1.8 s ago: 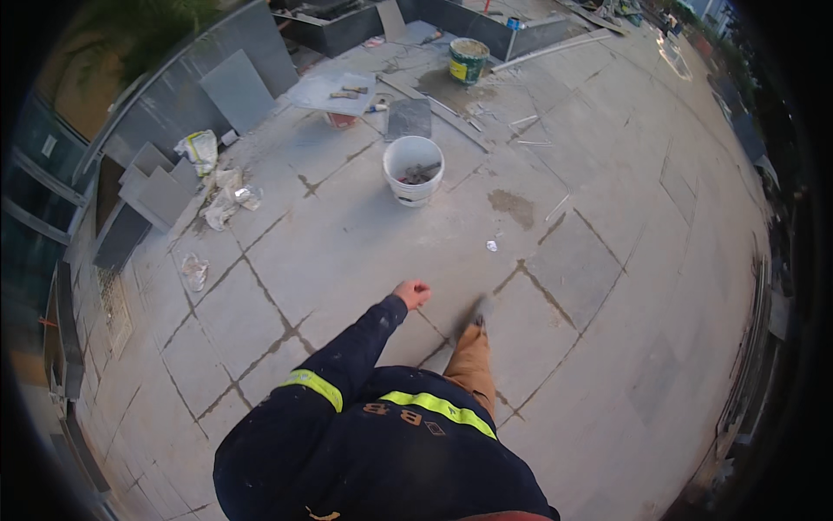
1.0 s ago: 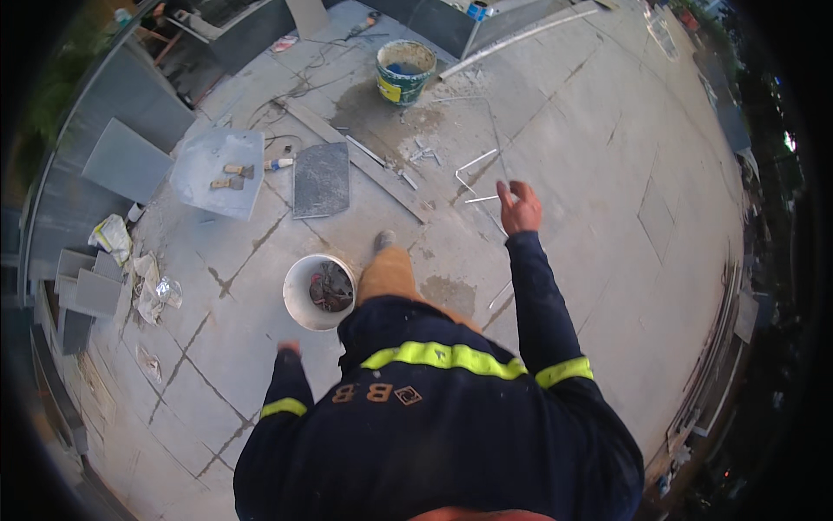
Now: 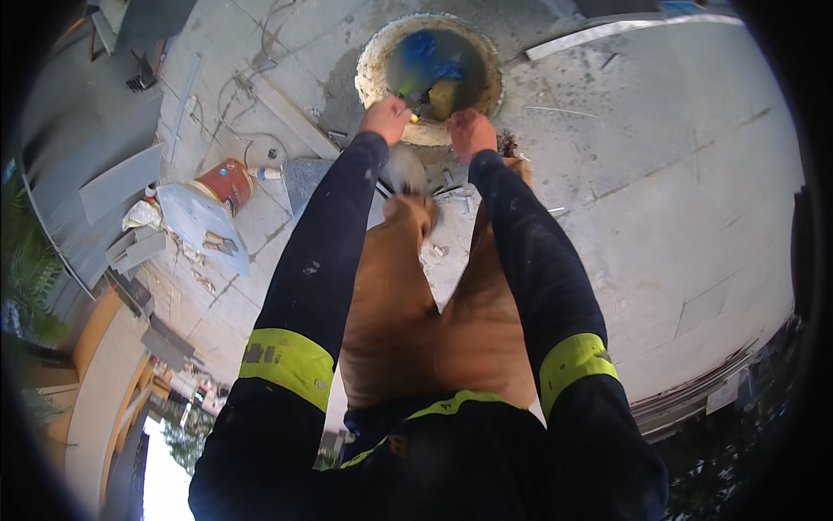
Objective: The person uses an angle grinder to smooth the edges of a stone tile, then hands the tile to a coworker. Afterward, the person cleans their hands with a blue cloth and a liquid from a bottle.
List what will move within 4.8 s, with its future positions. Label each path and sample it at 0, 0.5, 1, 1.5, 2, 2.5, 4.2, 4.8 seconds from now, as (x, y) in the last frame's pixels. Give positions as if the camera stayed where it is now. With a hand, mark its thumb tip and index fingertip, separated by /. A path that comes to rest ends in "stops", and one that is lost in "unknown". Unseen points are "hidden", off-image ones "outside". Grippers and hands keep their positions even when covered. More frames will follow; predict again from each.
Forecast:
blue cloth: (427, 56) (432, 69) (388, 92) hidden hidden hidden hidden hidden
left hand: (408, 111)/(400, 107) (432, 70)/(428, 64) (410, 108)/(416, 88) unknown
right hand: (450, 124)/(458, 120) (448, 64)/(459, 72) (421, 104)/(436, 108) unknown

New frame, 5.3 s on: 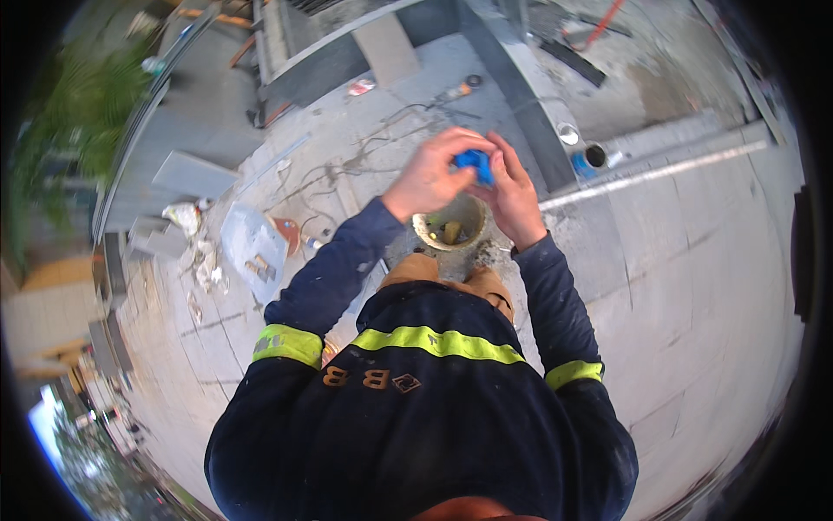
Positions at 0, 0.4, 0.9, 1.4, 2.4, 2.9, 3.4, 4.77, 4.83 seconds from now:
blue cloth: (474, 164) (445, 179) (484, 170) (482, 131) (472, 105) (475, 141) (466, 178) (426, 92) (422, 103)
left hand: (471, 171)/(493, 145) (448, 181)/(454, 171) (488, 182)/(488, 171) (492, 142)/(484, 134) (474, 111)/(475, 78) (482, 149)/(492, 122) (462, 168)/(473, 153) (415, 70)/(452, 72) (417, 95)/(452, 87)
right hand: (494, 156)/(488, 144) (474, 173)/(462, 166) (537, 193)/(490, 146) (536, 167)/(488, 111) (573, 161)/(505, 81) (578, 129)/(521, 66) (575, 100)/(487, 55) (451, 163)/(436, 140) (450, 162)/(436, 139)

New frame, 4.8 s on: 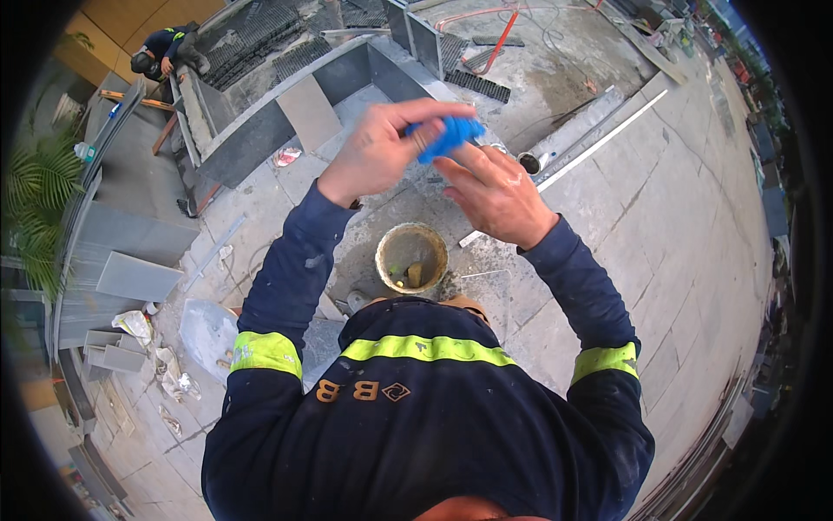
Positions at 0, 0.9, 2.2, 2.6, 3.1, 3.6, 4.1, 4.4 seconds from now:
blue cloth: (449, 135) (421, 98) (410, 116) (440, 123) (404, 156) (509, 96) (445, 164) (475, 114)
left hand: (453, 128)/(467, 119) (412, 89)/(430, 85) (407, 104)/(435, 107) (357, 81)/(434, 73) (314, 79)/(392, 45) (329, 91)/(413, 59) (358, 115)/(414, 89) (373, 102)/(431, 73)
right hand: (459, 188)/(445, 169) (472, 171)/(428, 151) (474, 171)/(451, 127) (430, 136)/(429, 112) (399, 162)/(396, 148) (513, 86)/(504, 81) (436, 172)/(447, 165) (467, 122)/(466, 125)

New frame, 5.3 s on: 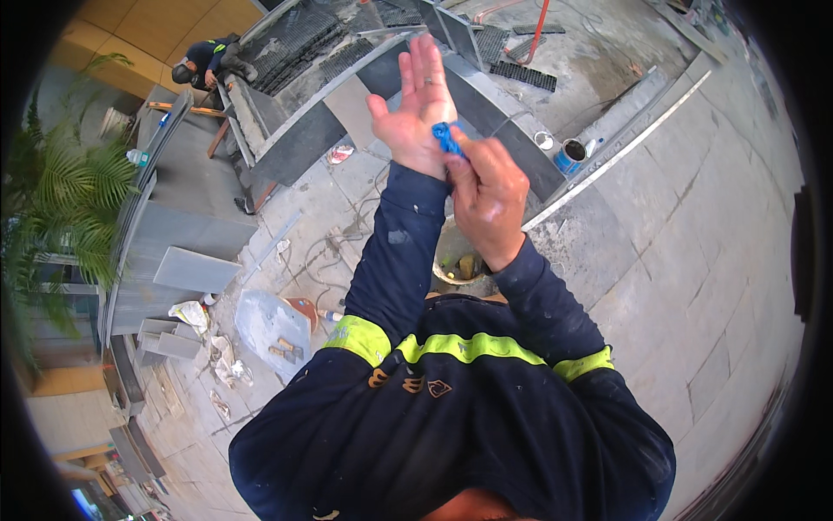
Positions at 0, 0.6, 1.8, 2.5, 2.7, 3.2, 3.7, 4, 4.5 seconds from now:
blue cloth: (446, 138) (473, 192) (474, 204) (307, 149) (293, 149) (284, 130) (268, 109) (309, 106) (379, 115)
clear plastic bottle of blue liquid: (137, 156) (137, 156) (137, 156) (148, 171) (149, 168) (171, 146) (215, 110) (286, 104) (334, 98)
left hand: (366, 95)/(401, 51) (212, 203)/(231, 130) (142, 234)/(144, 231) (149, 173)/(145, 182) (151, 165)/(145, 173) (138, 151)/(124, 157) (226, 121)/(218, 100) (291, 123)/(292, 90) (334, 113)/(349, 83)
right hand: (454, 155)/(454, 139) (469, 172)/(461, 176) (477, 187)/(471, 197) (309, 135)/(309, 138) (296, 137)/(296, 139) (288, 118)/(286, 121) (272, 94)/(268, 99) (316, 89)/(311, 94) (396, 96)/(385, 102)

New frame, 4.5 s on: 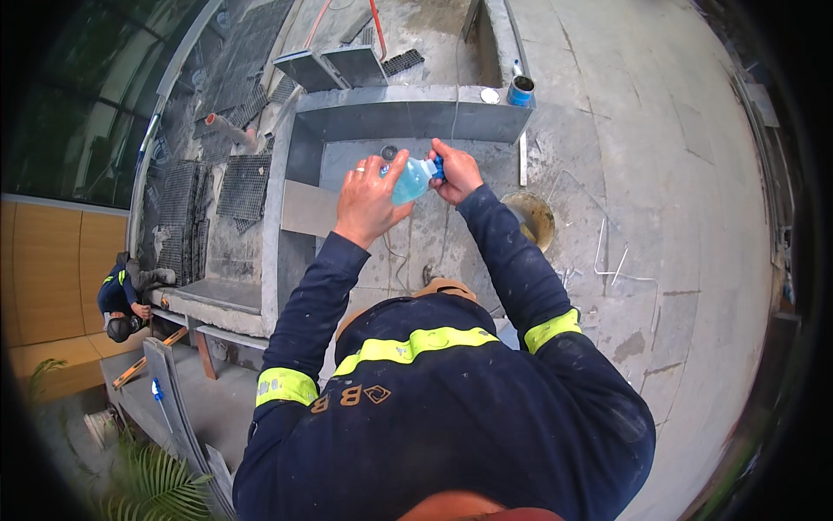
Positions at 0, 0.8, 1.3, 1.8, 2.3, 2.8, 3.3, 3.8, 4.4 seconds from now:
blue cloth: (437, 168) (465, 164) (500, 179) (530, 193) (556, 207) (474, 202) (601, 158) (672, 154) (705, 201)
clear plastic bottle of blue liquid: (410, 180) (425, 177) (226, 313) (173, 448) (171, 450) (171, 450) hidden hidden hidden
left hand: (404, 199)/(406, 153) (424, 200)/(416, 153) (256, 299)/(210, 307) (172, 437)/(172, 458) (174, 451)/(180, 474) (217, 259)/(231, 229) (517, 98)/(573, 101) (621, 104)/(661, 118) (699, 138)/(725, 183)
right hand: (437, 139)/(433, 152) (460, 137)/(459, 149) (524, 180)/(525, 195) (571, 192)/(573, 205) (553, 188)/(547, 198) (473, 200)/(475, 183) (601, 155)/(607, 154) (666, 156)/(673, 152) (693, 201)/(701, 199)

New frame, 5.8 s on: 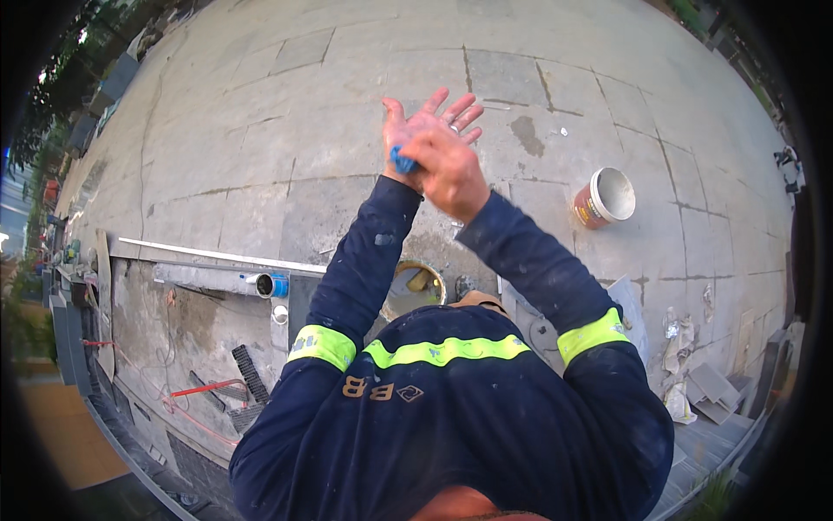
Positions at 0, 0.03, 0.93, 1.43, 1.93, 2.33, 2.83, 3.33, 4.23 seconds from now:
blue cloth: (404, 159) (404, 152) (420, 119) (413, 128) (398, 113) (420, 95) (418, 137) (490, 91) (462, 97)
left hand: (377, 99)/(448, 87) (379, 100)/(450, 89) (370, 104)/(442, 84) (376, 111)/(438, 85) (382, 105)/(430, 88) (421, 133)/(431, 109) (421, 132)/(404, 103) (338, 125)/(405, 86) (384, 135)/(434, 105)
right hand: (426, 145)/(417, 134) (423, 142)/(415, 131) (429, 123)/(429, 108) (425, 129)/(424, 115) (402, 120)/(400, 106) (407, 104)/(423, 97) (412, 135)/(412, 124) (505, 97)/(495, 80) (470, 95)/(457, 88)

